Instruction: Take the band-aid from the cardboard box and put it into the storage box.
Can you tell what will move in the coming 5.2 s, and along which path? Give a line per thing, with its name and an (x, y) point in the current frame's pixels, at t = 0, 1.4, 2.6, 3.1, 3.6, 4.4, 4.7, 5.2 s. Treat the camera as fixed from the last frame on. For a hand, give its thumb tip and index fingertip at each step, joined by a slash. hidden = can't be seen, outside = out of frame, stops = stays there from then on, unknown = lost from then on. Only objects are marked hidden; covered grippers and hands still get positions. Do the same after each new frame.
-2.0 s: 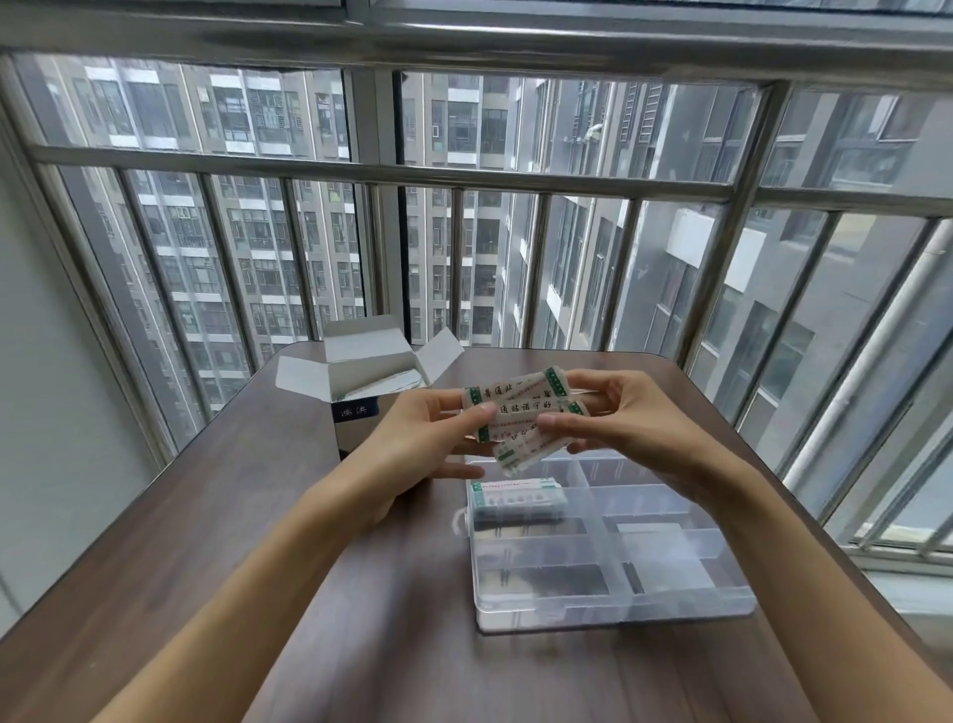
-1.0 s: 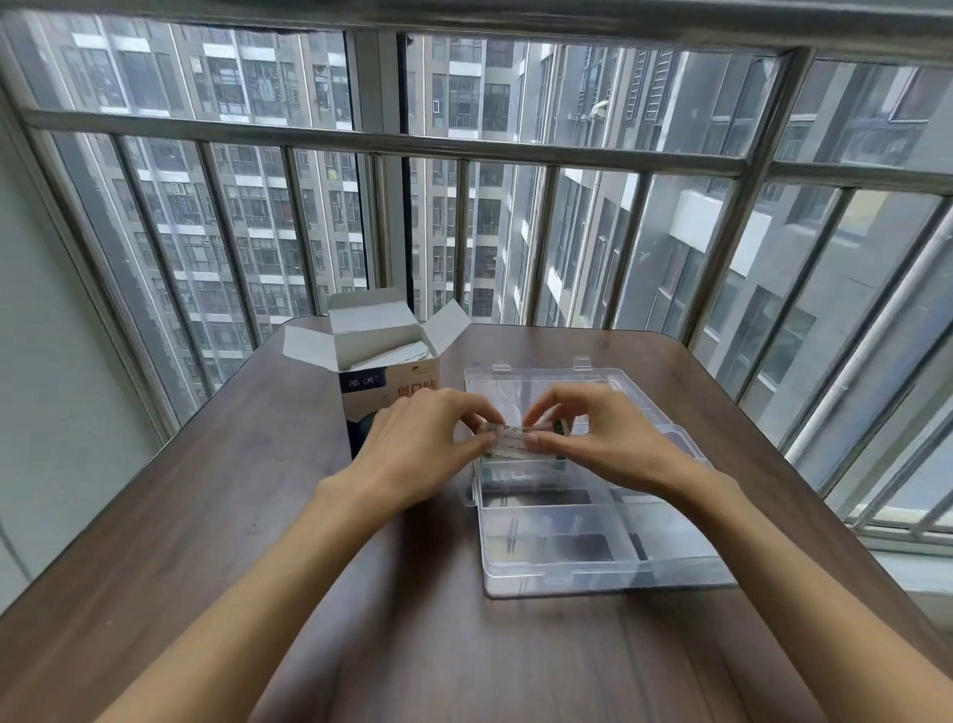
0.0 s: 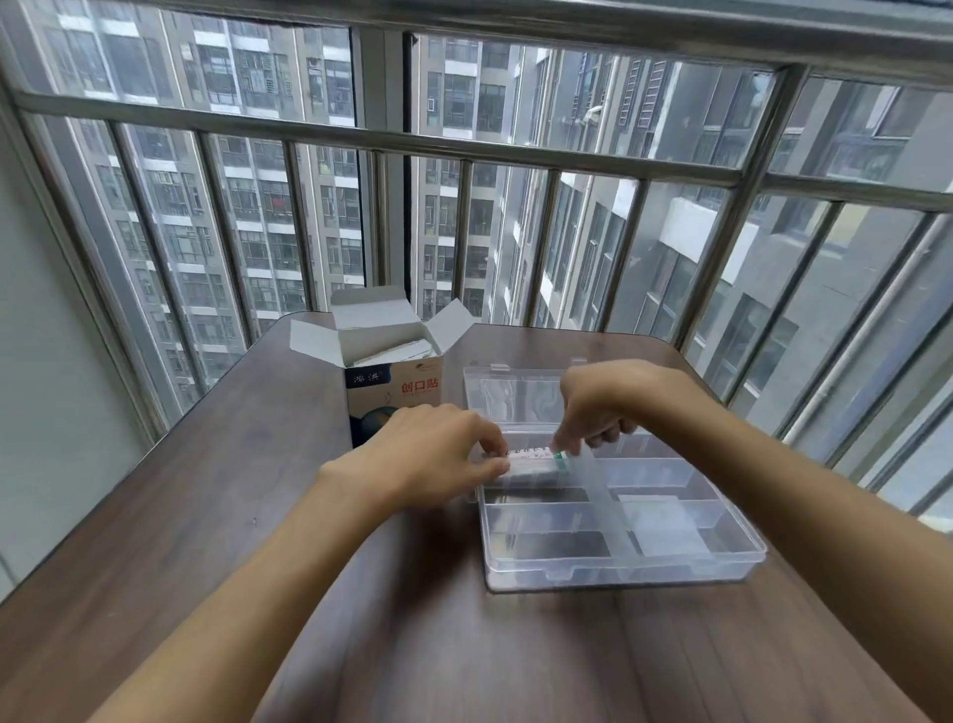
bunch of white and green band-aids: hidden hidden (390, 338) (483, 355) (514, 404) (499, 389) (496, 388) (498, 397)
left hand: (516, 458)/(512, 450) (337, 340)/(325, 313) (344, 352)/(360, 312) (455, 296)/(462, 312) (512, 400)/(504, 375) (506, 370)/(505, 364) (502, 368)/(496, 362) (502, 379)/(498, 368)
right hand: (555, 444)/(578, 452) (407, 368)/(406, 357) (399, 330)/(389, 330) (493, 364)/(477, 360) (522, 383)/(521, 389) (518, 376)/(510, 364) (515, 373)/(515, 358) (521, 384)/(511, 381)

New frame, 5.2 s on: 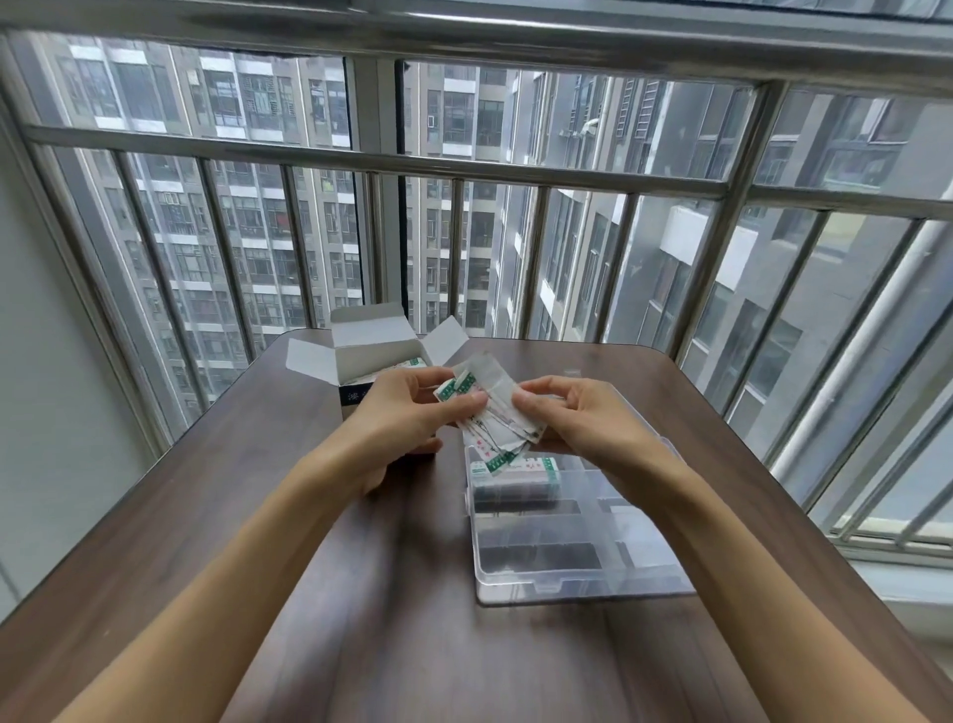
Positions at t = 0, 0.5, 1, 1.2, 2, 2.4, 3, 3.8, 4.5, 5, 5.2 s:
bunch of white and green band-aids: (488, 410) (453, 377) (452, 375) (459, 377) (495, 391) (499, 407) (490, 380) (510, 406) (510, 458) stops
left hand: (491, 393)/(489, 382) (454, 357)/(450, 354) (451, 350)/(444, 347) (457, 356)/(451, 349) (497, 376)/(494, 370) (471, 365)/(501, 377) (469, 373)/(490, 364) (486, 393)/(494, 389) (495, 440)/(498, 430) (479, 450)/(495, 446) (494, 450)/(495, 450)
right hand: (510, 397)/(502, 394) (526, 436)/(527, 435) (530, 455)/(510, 475) (520, 449)/(503, 472) (515, 359)/(517, 359) (530, 421)/(516, 403) (508, 394)/(531, 398) (517, 408)/(508, 387) (517, 456)/(511, 447) (518, 459)/(520, 455) (511, 463)/(520, 456)

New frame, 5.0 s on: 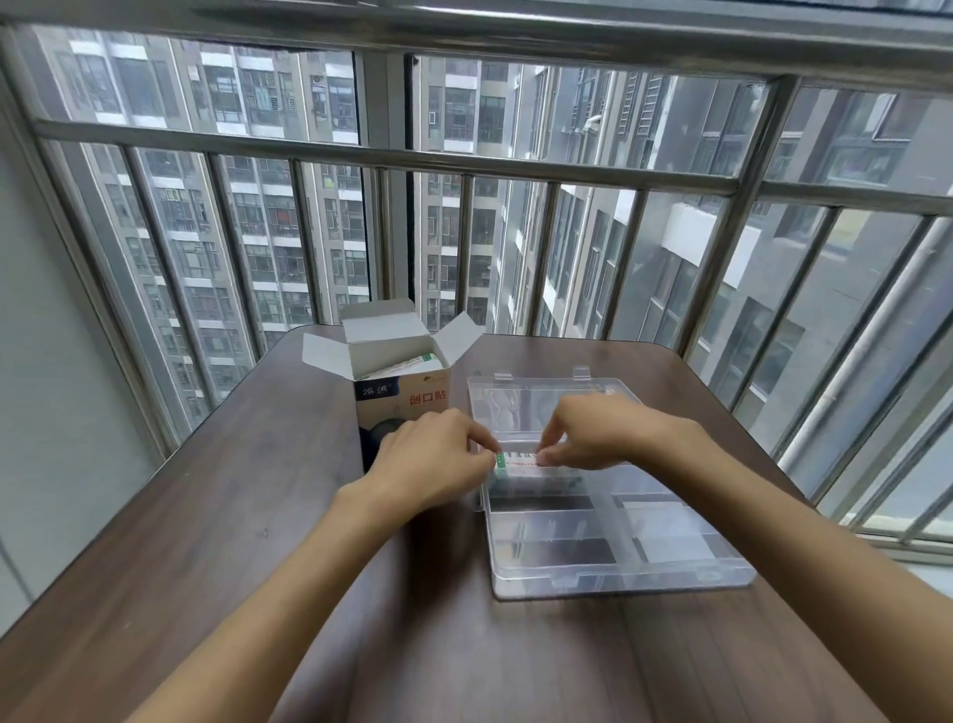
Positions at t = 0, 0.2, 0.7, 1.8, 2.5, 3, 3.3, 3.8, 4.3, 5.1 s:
bunch of white and green band-aids: hidden hidden hidden hidden hidden hidden hidden hidden (389, 388) (464, 354)
left hand: (491, 447)/(507, 442) (507, 446)/(507, 447) (500, 454)/(508, 457) (501, 458)/(519, 458) (506, 453)/(520, 452) (509, 450)/(522, 453) (505, 425)/(515, 429) (349, 365)/(366, 352) (365, 397)/(384, 359) (414, 272)/(432, 304)
right hand: (530, 455)/(531, 451) (523, 460)/(531, 453) (550, 458)/(577, 461) (562, 465)/(592, 473) (552, 453)/(552, 451) (569, 461)/(589, 470) (566, 425)/(584, 444) (408, 368)/(416, 377) (395, 372)/(396, 365) (474, 377)/(461, 349)

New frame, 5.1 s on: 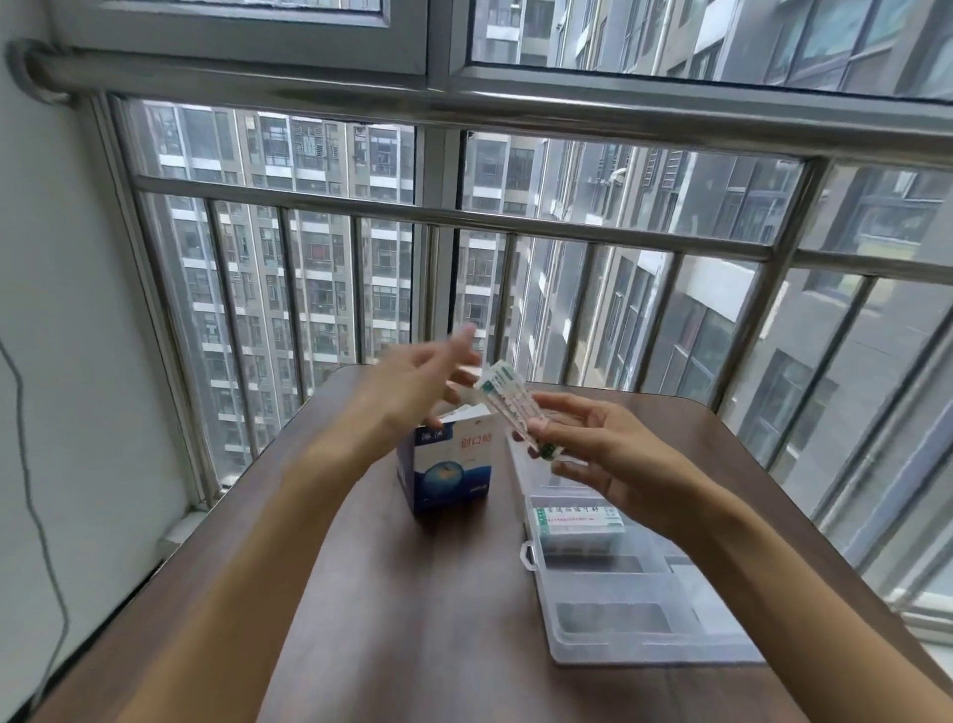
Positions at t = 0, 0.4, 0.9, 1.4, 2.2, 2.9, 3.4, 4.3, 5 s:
bunch of white and green band-aids: (517, 408) (566, 438) (581, 434) (588, 420) (577, 458) (568, 439) (580, 481) (581, 514) (578, 513)
left hand: (477, 333)/(488, 359) (561, 433)/(552, 430) (558, 426)/(558, 418) (546, 418)/(558, 407) (563, 455)/(572, 418) (584, 441)/(556, 413) (558, 470)/(562, 458) (575, 521)/(571, 500) (571, 515)/(567, 496)
right hand: (526, 431)/(512, 403) (574, 464)/(554, 454) (589, 454)/(571, 444) (597, 434)/(581, 426) (584, 459)/(591, 390) (575, 436)/(559, 424) (590, 481)/(581, 469) (592, 487)/(590, 486) (600, 508)/(622, 522)

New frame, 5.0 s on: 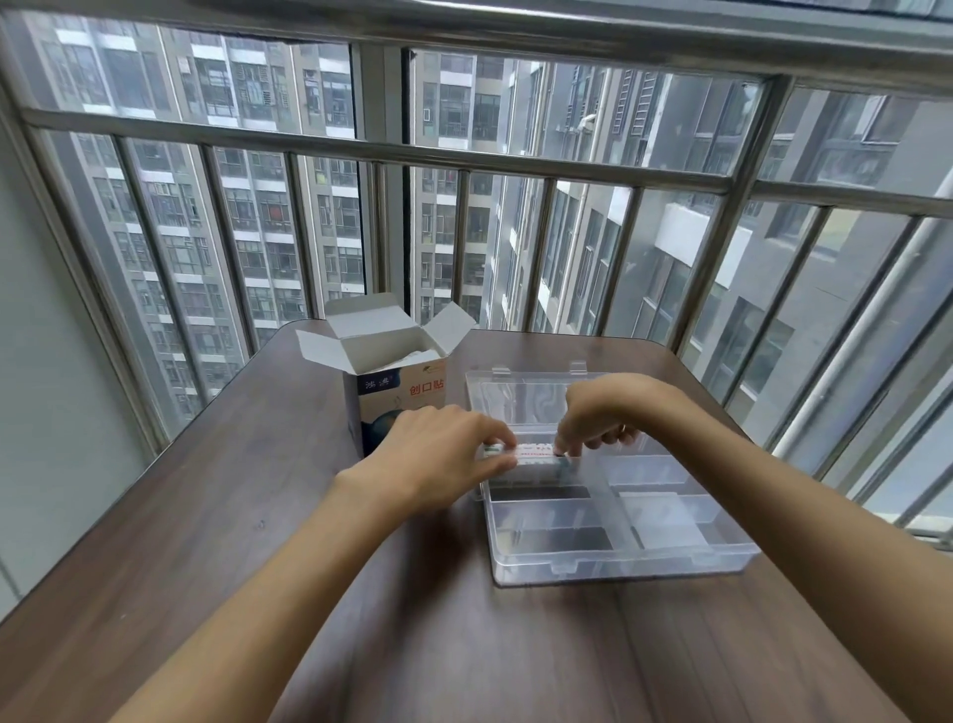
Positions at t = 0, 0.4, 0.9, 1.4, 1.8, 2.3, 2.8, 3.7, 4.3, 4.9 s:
bunch of white and green band-aids: hidden hidden hidden hidden hidden (382, 378) (394, 357) (503, 366) (520, 391) (537, 390)
left hand: (524, 455)/(522, 438) (522, 456)/(511, 445) (523, 452)/(512, 444) (403, 310)/(385, 327) (360, 375)/(374, 351) (362, 407)/(378, 351) (364, 364)/(355, 324) (489, 351)/(498, 383) (520, 414)/(521, 377) (499, 381)/(527, 373)
right hand: (556, 448)/(578, 460) (549, 451)/(579, 447) (551, 449)/(550, 445) (470, 360)/(460, 325) (438, 395)/(435, 389) (409, 378)/(402, 372) (402, 353)/(397, 351) (514, 375)/(503, 365) (541, 403)/(533, 357) (543, 388)/(541, 368)

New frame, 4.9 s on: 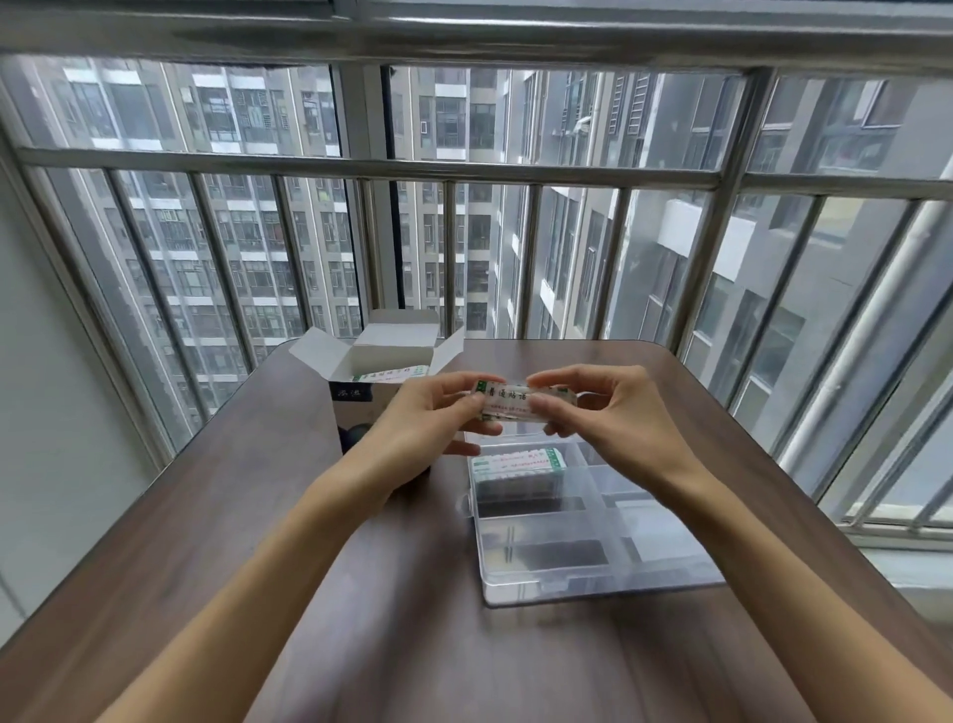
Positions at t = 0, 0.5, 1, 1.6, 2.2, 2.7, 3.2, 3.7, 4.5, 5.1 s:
open cardboard band-aid box: (381, 398) (381, 398) (381, 398) (381, 398) (381, 398) (381, 398) (381, 398) (379, 419) (347, 415) (324, 419)
bunch of white and green band-aids: (521, 401) (509, 452) (511, 461) (513, 465) (520, 461) (521, 460) (504, 464) stops
bunch of white and green band-aids: hidden hidden hidden hidden hidden hidden hidden (380, 397) (355, 381) (385, 355)
left hand: (484, 393)/(511, 384) (481, 440)/(497, 428) (488, 461)/(505, 440) (498, 464)/(501, 457) (501, 464)/(505, 457) (501, 470)/(503, 461) (381, 328)/(383, 330) (331, 397)/(327, 387) (331, 399)/(308, 370) (259, 362)/(216, 330)
right hand: (529, 398)/(527, 378) (521, 445)/(521, 434) (533, 446)/(515, 441) (525, 452)/(517, 451) (550, 449)/(564, 454) (545, 447)/(563, 453) (444, 351)/(474, 332) (434, 375)/(430, 394) (368, 398)/(366, 390) (391, 348)/(379, 337)

